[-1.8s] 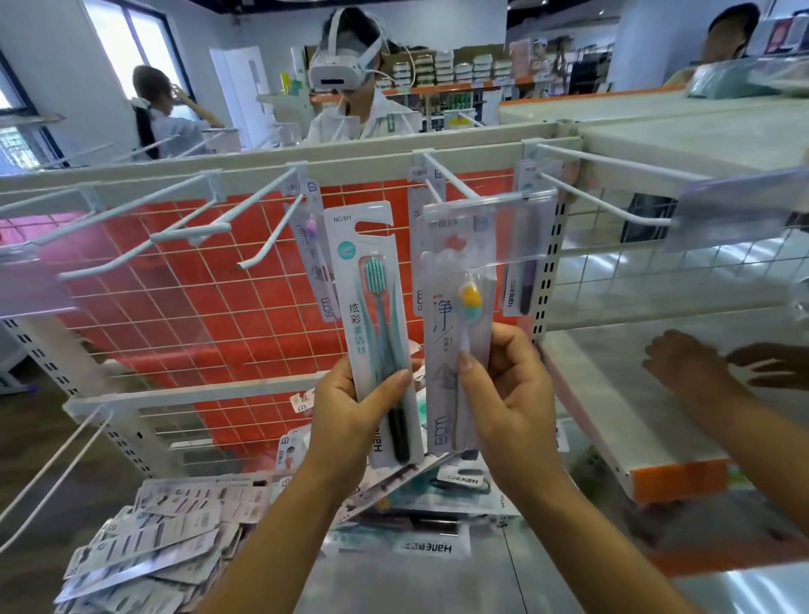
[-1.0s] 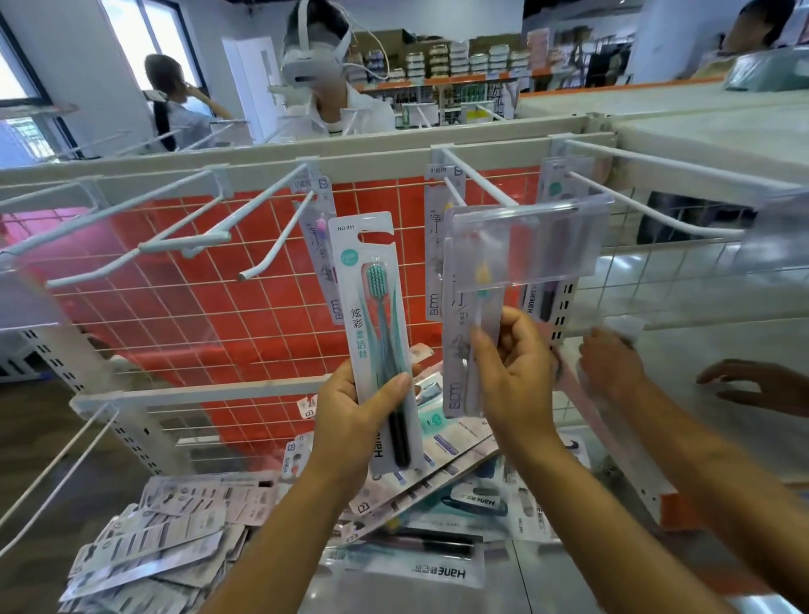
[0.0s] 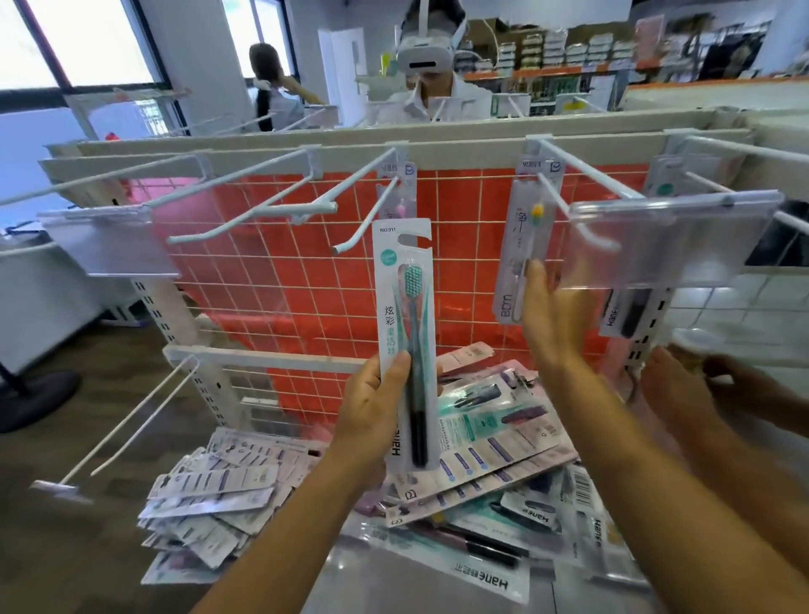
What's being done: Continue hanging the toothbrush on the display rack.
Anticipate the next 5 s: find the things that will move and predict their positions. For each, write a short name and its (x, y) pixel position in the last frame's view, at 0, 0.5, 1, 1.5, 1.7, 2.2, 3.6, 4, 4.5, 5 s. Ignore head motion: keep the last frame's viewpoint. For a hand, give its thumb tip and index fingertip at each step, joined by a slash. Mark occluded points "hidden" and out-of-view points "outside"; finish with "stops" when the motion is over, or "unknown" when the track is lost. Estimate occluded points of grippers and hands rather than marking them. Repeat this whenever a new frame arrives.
green toothbrush pack: (407, 347) (356, 348) (275, 344) (225, 345) (226, 340) (252, 318) (323, 248) stops
left hand: (404, 349)/(423, 358) (351, 345)/(373, 340) (252, 349)/(292, 346) (192, 348)/(246, 357) (171, 349)/(236, 362) (202, 343)/(231, 359) (318, 375)/(323, 363) (398, 422)/(409, 397) (477, 516)/(464, 459) (463, 480)/(466, 453)
right hand: (531, 257)/(534, 261) (383, 314)/(364, 309) (274, 340)/(272, 325) (215, 345)/(212, 335) (219, 338)/(216, 331) (248, 318)/(252, 318) (347, 272)/(356, 267) (404, 381)/(397, 371) (480, 498)/(463, 454) (479, 485)/(462, 442)

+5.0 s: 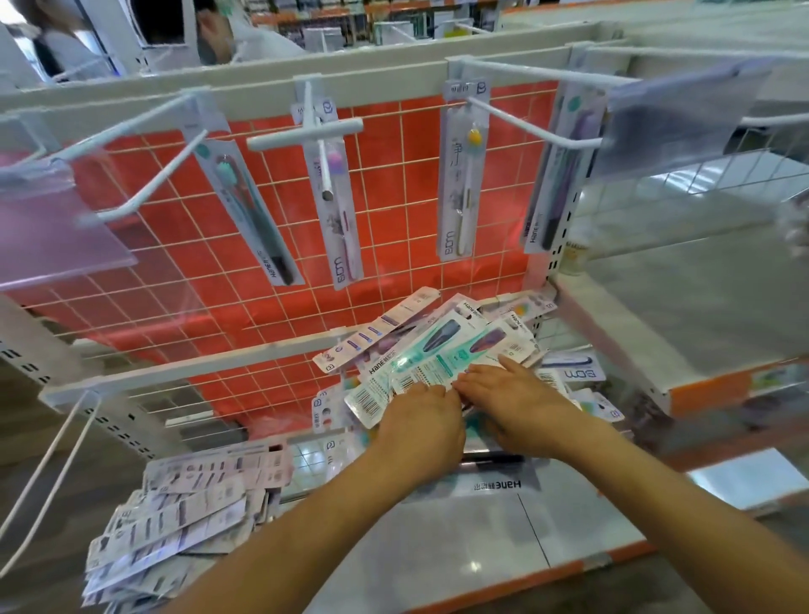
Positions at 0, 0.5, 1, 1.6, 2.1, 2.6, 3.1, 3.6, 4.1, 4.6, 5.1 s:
yellow-bristled toothbrush pack: hidden hidden hidden (428, 351) (395, 318) (360, 341) (318, 375) (382, 361) (462, 329) (516, 301) (562, 263)
yellow-bristled toothbrush pack: hidden hidden hidden (379, 354) (382, 326) (338, 349) (304, 367) (352, 356) (405, 330) (436, 301) (453, 272)
left hand: (461, 412)/(453, 388) (446, 421)/(448, 385) (444, 386)/(446, 358) (401, 376)/(413, 314) (389, 351)/(386, 325) (344, 350)/(343, 327) (332, 374)/(326, 337) (385, 360)/(376, 331) (438, 335)/(430, 309) (469, 310)/(454, 284) (491, 290)/(473, 265)
right hand: (474, 411)/(446, 380) (484, 421)/(459, 399) (471, 382)/(460, 380) (460, 355)/(461, 349) (404, 342)/(395, 323) (381, 335)/(370, 322) (347, 354)/(336, 338) (403, 341)/(387, 328) (459, 321)/(445, 307) (488, 307)/(485, 290) (515, 282)/(520, 270)

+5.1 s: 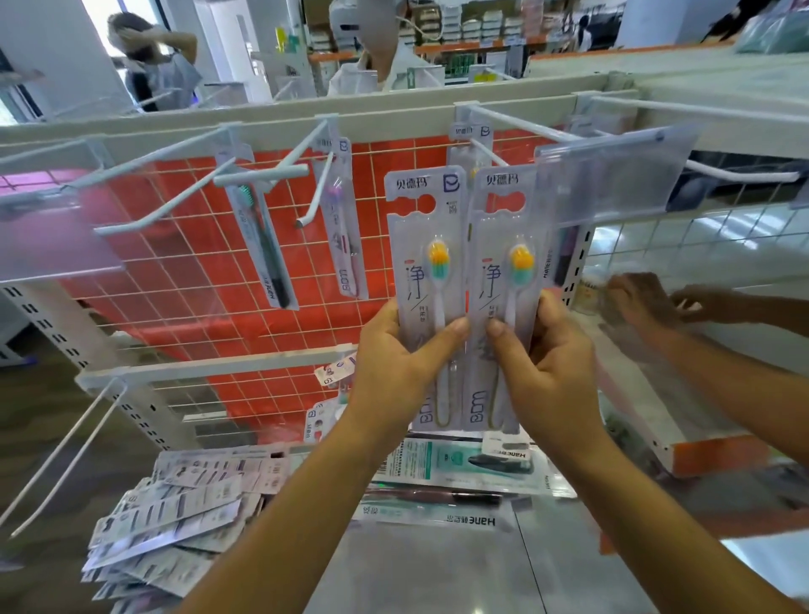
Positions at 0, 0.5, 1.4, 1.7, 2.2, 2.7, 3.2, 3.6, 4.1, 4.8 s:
yellow-bristled toothbrush pack: (502, 301) (528, 281) (538, 271) (508, 254) (474, 210) stops
yellow-bristled toothbrush pack: (430, 300) (422, 302) (428, 308) (424, 310) (416, 313) (416, 315) (439, 318) (485, 289) (526, 304) (539, 294)
left hand: (462, 321)/(451, 295) (463, 316)/(448, 299) (466, 316)/(453, 300) (460, 315)/(449, 298) (446, 320)/(440, 303) (449, 314)/(440, 298) (469, 324)/(462, 301) (462, 311)/(461, 316) (454, 330)/(463, 331) (443, 340)/(456, 340)
right hand: (485, 315)/(489, 304) (507, 310)/(512, 300) (519, 300)/(523, 297) (492, 267)/(494, 275) (479, 227)/(476, 242) (465, 257)/(465, 251) (441, 302)/(434, 293) (499, 281)/(480, 283) (548, 275)/(522, 283) (564, 277)/(536, 278)

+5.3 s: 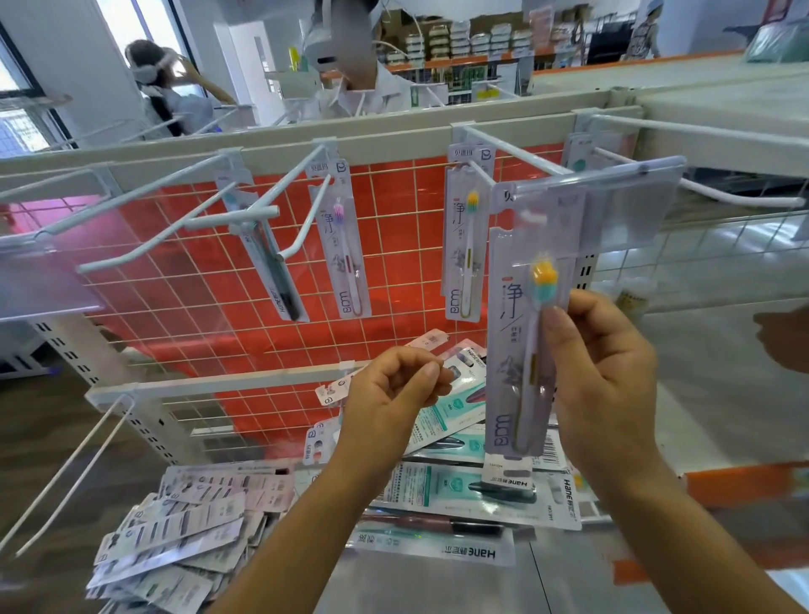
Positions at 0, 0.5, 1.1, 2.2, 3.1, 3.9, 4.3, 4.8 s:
yellow-bristled toothbrush pack: (526, 319) (524, 312) (538, 328) (487, 262) (474, 235) stops
purple toothbrush pack: (449, 408) (449, 408) (449, 408) (449, 408) (449, 408) (449, 408) (449, 408) (465, 392)
blue toothbrush pack: (508, 467) (508, 467) (508, 467) (508, 467) (508, 467) (508, 467) (508, 467) (529, 444)
left hand: (431, 369)/(444, 369) (435, 367)/(447, 367) (445, 367)/(459, 369) (446, 367)/(458, 367) (425, 389)/(429, 386) (458, 432)/(446, 396) (458, 429)/(448, 400) (441, 408)/(430, 376)
right hand: (552, 301)/(524, 303) (549, 302)/(523, 302) (559, 310)/(537, 316) (491, 225)/(483, 247) (494, 321)/(490, 319) (496, 407)/(491, 398) (530, 415)/(504, 403) (527, 427)/(495, 407)

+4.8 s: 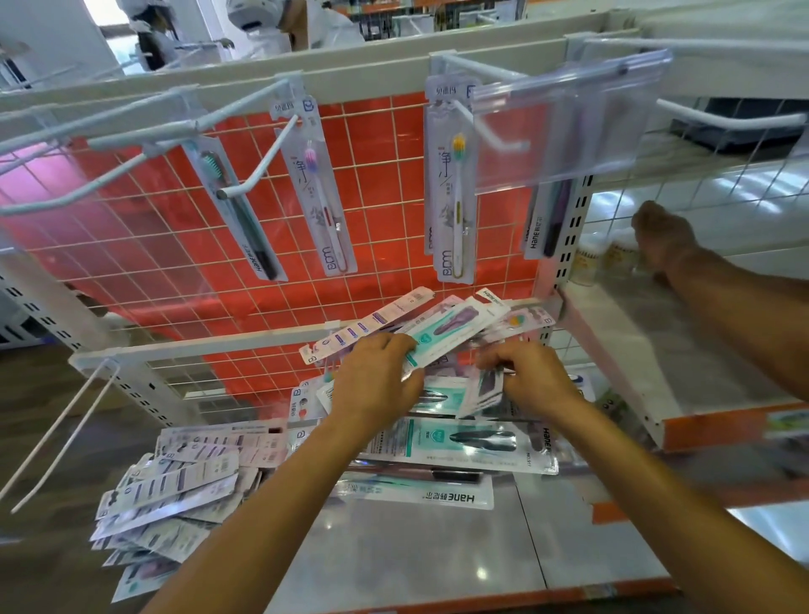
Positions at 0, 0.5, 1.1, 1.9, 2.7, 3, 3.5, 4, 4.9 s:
purple toothbrush pack: (432, 338) (419, 327) (380, 297) (397, 311) (418, 309) (440, 311) (578, 307) (719, 270) (724, 253)
blue toothbrush pack: (485, 384) (469, 333) (461, 290) (441, 320) (457, 305) (476, 314) (502, 327) (534, 325) (542, 327)
left hand: (422, 363)/(413, 332) (397, 351)/(404, 338) (376, 324)/(391, 323) (397, 325)/(419, 322) (431, 342)/(446, 335) (464, 361)/(459, 382) (492, 363)/(502, 335) (527, 356)/(522, 319) (531, 359)/(517, 309)
right hand: (509, 379)/(478, 361) (487, 329)/(466, 317) (472, 288)/(464, 271) (447, 292)/(439, 278) (462, 308)/(475, 300) (439, 334)/(464, 321) (546, 310)/(560, 299) (663, 273)/(664, 281) (691, 263)/(694, 267)

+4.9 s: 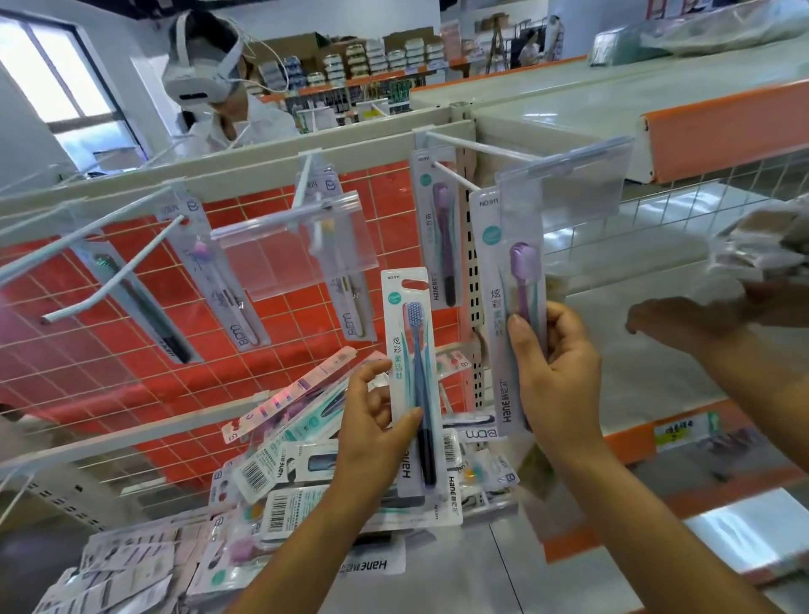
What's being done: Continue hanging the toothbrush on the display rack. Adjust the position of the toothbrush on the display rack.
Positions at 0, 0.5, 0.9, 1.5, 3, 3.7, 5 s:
purple toothbrush pack: (512, 310) (500, 294) (462, 255) (447, 233) (431, 259) stops
blue toothbrush pack: (415, 382) (416, 381) (404, 375) (361, 372) (203, 420) (106, 473) outside
left hand: (418, 412)/(397, 367) (421, 408)/(402, 365) (409, 411)/(382, 358) (357, 386)/(370, 375) (196, 422)/(203, 410) (83, 451)/(101, 449) outside
right hand: (511, 314)/(514, 318) (500, 297)/(500, 307) (463, 252)/(466, 267) (443, 239)/(448, 242) (221, 372)/(212, 377) (128, 415)/(115, 425) outside

